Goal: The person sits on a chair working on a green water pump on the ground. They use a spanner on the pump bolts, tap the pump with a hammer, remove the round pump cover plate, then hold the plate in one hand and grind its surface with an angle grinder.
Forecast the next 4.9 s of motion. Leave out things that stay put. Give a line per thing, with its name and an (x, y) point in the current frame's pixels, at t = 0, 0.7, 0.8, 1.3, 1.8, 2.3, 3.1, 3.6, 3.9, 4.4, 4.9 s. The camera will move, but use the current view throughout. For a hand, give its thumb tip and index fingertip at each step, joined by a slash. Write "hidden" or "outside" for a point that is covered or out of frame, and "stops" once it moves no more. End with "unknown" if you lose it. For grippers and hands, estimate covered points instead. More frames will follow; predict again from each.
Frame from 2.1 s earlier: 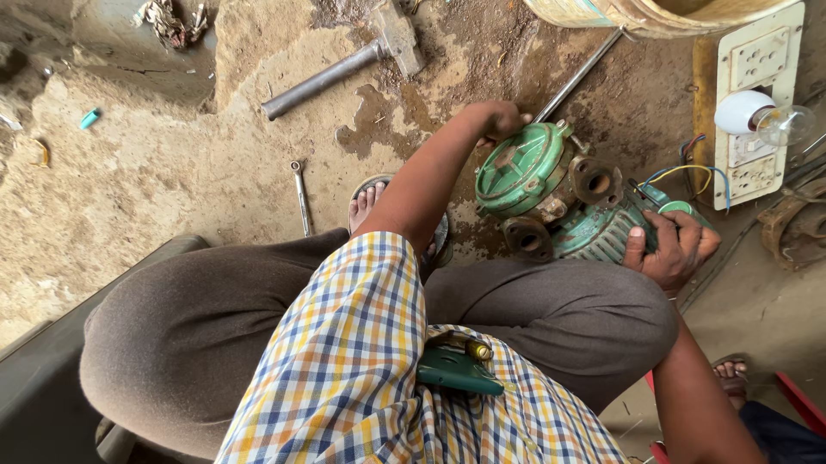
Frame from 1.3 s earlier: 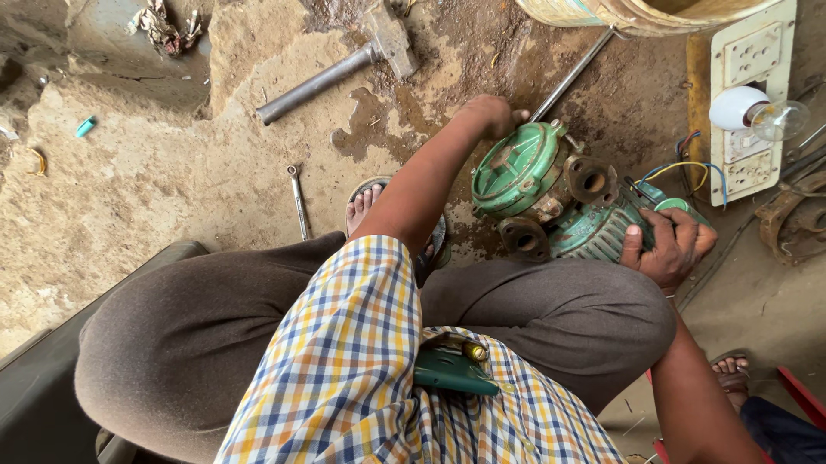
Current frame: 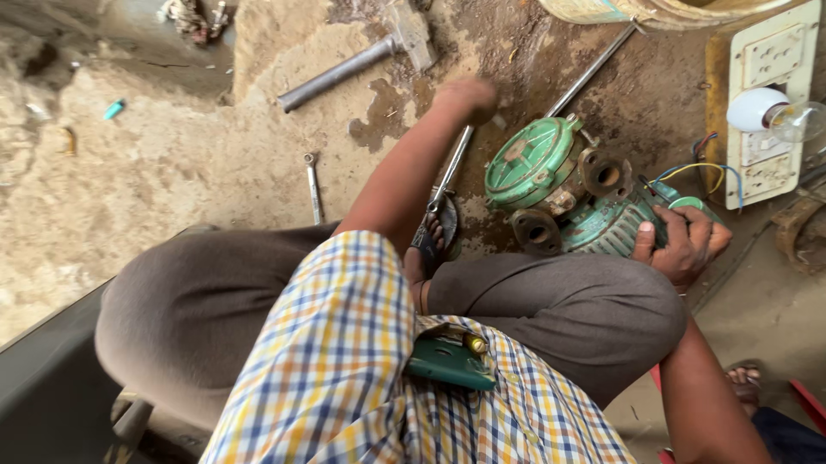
green water pump: (594, 201) (569, 175) (567, 170) (562, 175) (561, 174) (557, 182) (555, 176) stops
steel spanner: (488, 111) (472, 78) (479, 80) (517, 85) hidden hidden hidden (512, 89) (469, 97) (468, 104) (467, 112)
left hand: (490, 104)/(478, 109) (467, 89)/(469, 75) (486, 89)/(499, 58) (493, 90)/(543, 65) (525, 81)/(529, 63) (489, 99)/(533, 75) (495, 93)/(520, 66) (523, 96)/(526, 90) (521, 68)/(522, 57) (497, 108)/(528, 81) (517, 67)/(520, 58)
right hand: (642, 227)/(654, 216) (626, 201)/(638, 188) (624, 197)/(635, 186) (614, 196)/(627, 188) (615, 198)/(627, 187) (610, 203)/(622, 194) (608, 198)/(619, 189) stops

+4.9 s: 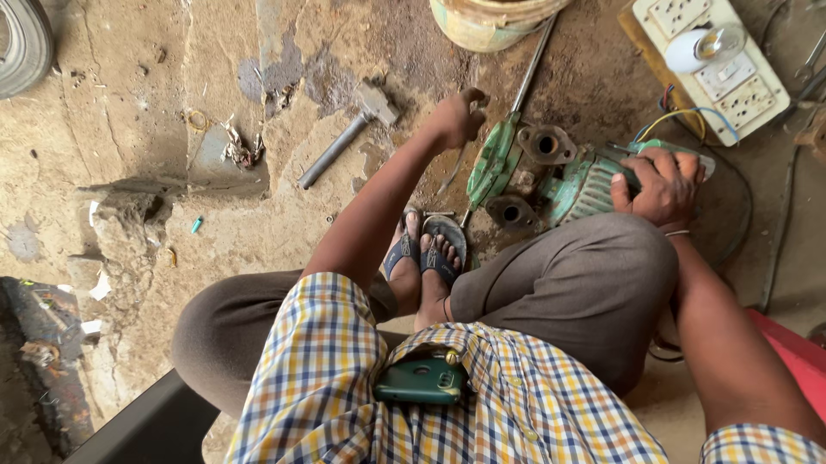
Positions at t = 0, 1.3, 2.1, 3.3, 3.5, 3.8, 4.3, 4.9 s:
steel spanner: (458, 155) hidden (451, 153) (423, 195) hidden hidden hidden (498, 122)
left hand: (484, 106)/(487, 100) (481, 134)/(505, 104) (472, 123)/(476, 107) (443, 147)/(451, 136) (491, 116)/(496, 102) (494, 120)/(508, 104) (514, 119)/(501, 136) (505, 116)/(505, 113)

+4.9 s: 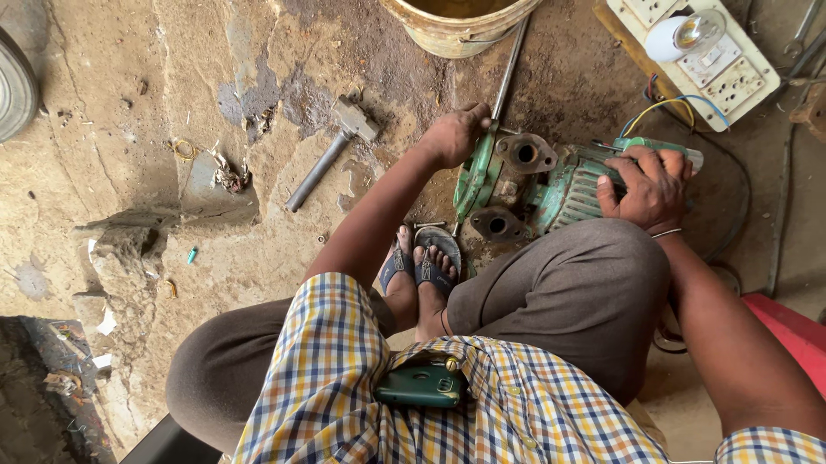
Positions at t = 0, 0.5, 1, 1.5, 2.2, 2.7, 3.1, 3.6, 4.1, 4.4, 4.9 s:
green water pump: (545, 187) (544, 188) (543, 186) (546, 181) (549, 173) (551, 172) (552, 172) (550, 170) (563, 159) (555, 164) (574, 169)
steel spanner: (483, 124) (482, 124) (478, 118) (485, 114) (488, 110) (488, 112) (492, 100) (490, 97) (472, 113) (462, 122) (445, 138)
left hand: (489, 117)/(490, 113) (491, 119)/(484, 125) (490, 107)/(486, 128) (495, 107)/(492, 113) (496, 105)/(488, 119) (501, 107)/(497, 106) (503, 99)/(488, 119) (503, 95)/(486, 113) (521, 88)/(511, 97) (485, 97)/(479, 99) (448, 155)/(436, 146)
right hand: (602, 181)/(612, 171) (601, 181)/(610, 170) (600, 181)/(608, 165) (602, 173)/(610, 158) (603, 170)/(611, 154) (607, 169)/(614, 153) (607, 167)/(614, 152) (606, 167)/(613, 152) (618, 154)/(626, 142) (621, 157)/(633, 150) (648, 173)/(652, 160)

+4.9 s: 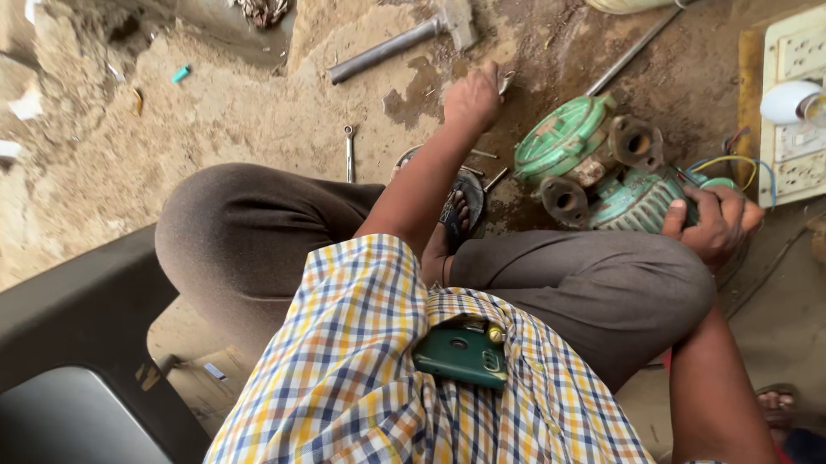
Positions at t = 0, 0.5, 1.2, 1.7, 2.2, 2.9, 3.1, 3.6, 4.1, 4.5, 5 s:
green water pump: (612, 178) (629, 176) (635, 159) (636, 157) (634, 157) stops
steel spanner: (503, 85) (531, 127) (532, 141) (527, 138) (536, 149) (531, 135) (528, 141) (522, 158) (529, 134) (524, 146) (518, 160)
left hand: (498, 105)/(488, 89) (516, 137)/(525, 118) (544, 135)/(553, 122) (513, 159)/(527, 125) (543, 149)/(558, 108) (519, 155)/(534, 123) (522, 155)/(536, 125) (532, 140)/(543, 109) (499, 168)/(534, 127) (514, 159)/(537, 126) (534, 136)/(542, 109)
right hand: (677, 213)/(685, 203) (696, 215)/(704, 208) (703, 198)/(710, 189) (706, 199)/(713, 188) (703, 195)/(708, 188) (703, 197)/(709, 188) stops

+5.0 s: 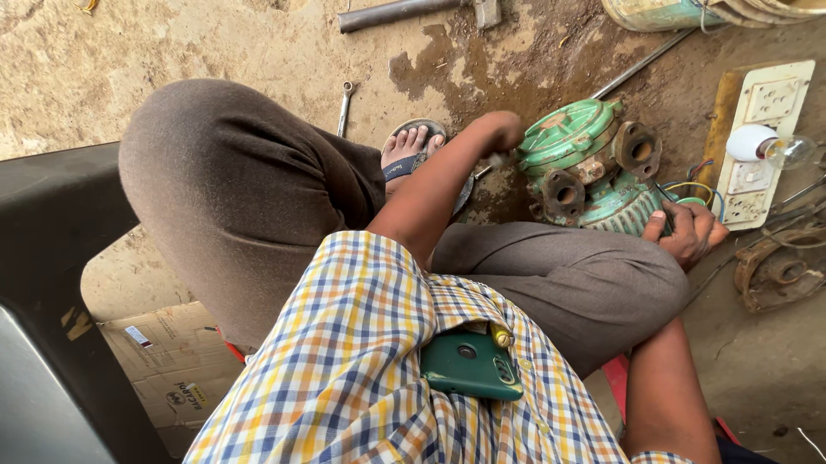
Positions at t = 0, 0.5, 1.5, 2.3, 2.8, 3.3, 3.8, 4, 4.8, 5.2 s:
green water pump: (603, 175) (603, 175) (600, 175) (599, 176) (599, 175) (600, 175) (599, 175) (600, 173) (590, 179) (582, 188)
steel spanner: (498, 157) (500, 145) (505, 121) (488, 139) (478, 150) (485, 145) (492, 140) (508, 119) (489, 143) (489, 127)
left hand: (519, 136)/(529, 112) (511, 155)/(516, 131) (488, 139)/(508, 108) (488, 163)/(525, 131) (507, 136)/(512, 113) (498, 145)/(518, 125) (503, 122)/(513, 98) (493, 134)/(508, 107) (470, 153)/(508, 131) (512, 137)/(525, 118)
right hand: (656, 221)/(661, 211) (656, 222)/(662, 214) (654, 220)/(659, 212) (653, 221)/(658, 213) (653, 220)/(657, 211) (653, 220)/(658, 212) (653, 223)/(657, 213) (653, 218)/(659, 210) (645, 224)/(650, 215) (640, 228)/(644, 223)

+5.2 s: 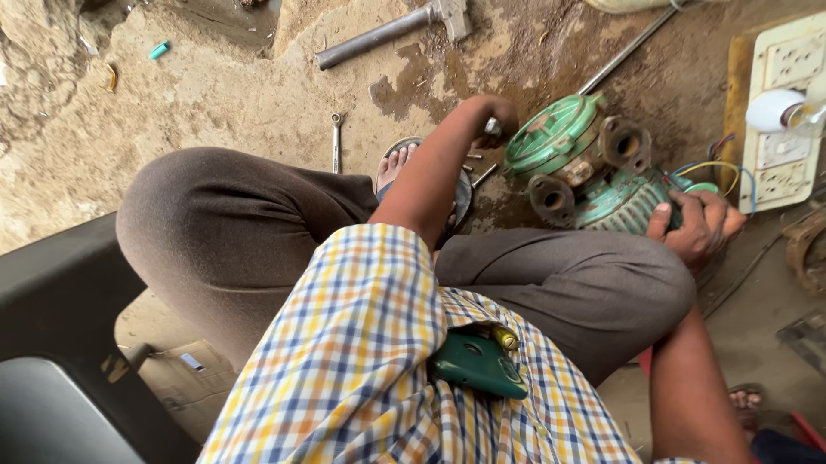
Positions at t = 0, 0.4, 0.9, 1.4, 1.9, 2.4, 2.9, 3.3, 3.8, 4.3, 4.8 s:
green water pump: (596, 178) (603, 169) stops
steel spanner: (493, 128) (505, 134) (517, 123) (505, 141) (495, 171) (505, 139) (541, 108) (510, 127) (503, 163) (519, 151) (549, 96)
left hand: (516, 135)/(530, 113) (489, 156)/(511, 124) (530, 141)/(545, 118) (498, 160)/(512, 131) (500, 159)/(521, 143) (493, 156)/(516, 130) (541, 133)/(552, 114) (503, 143)/(513, 119) (505, 173)/(507, 172) (529, 139)/(517, 150) (541, 94)/(544, 115)

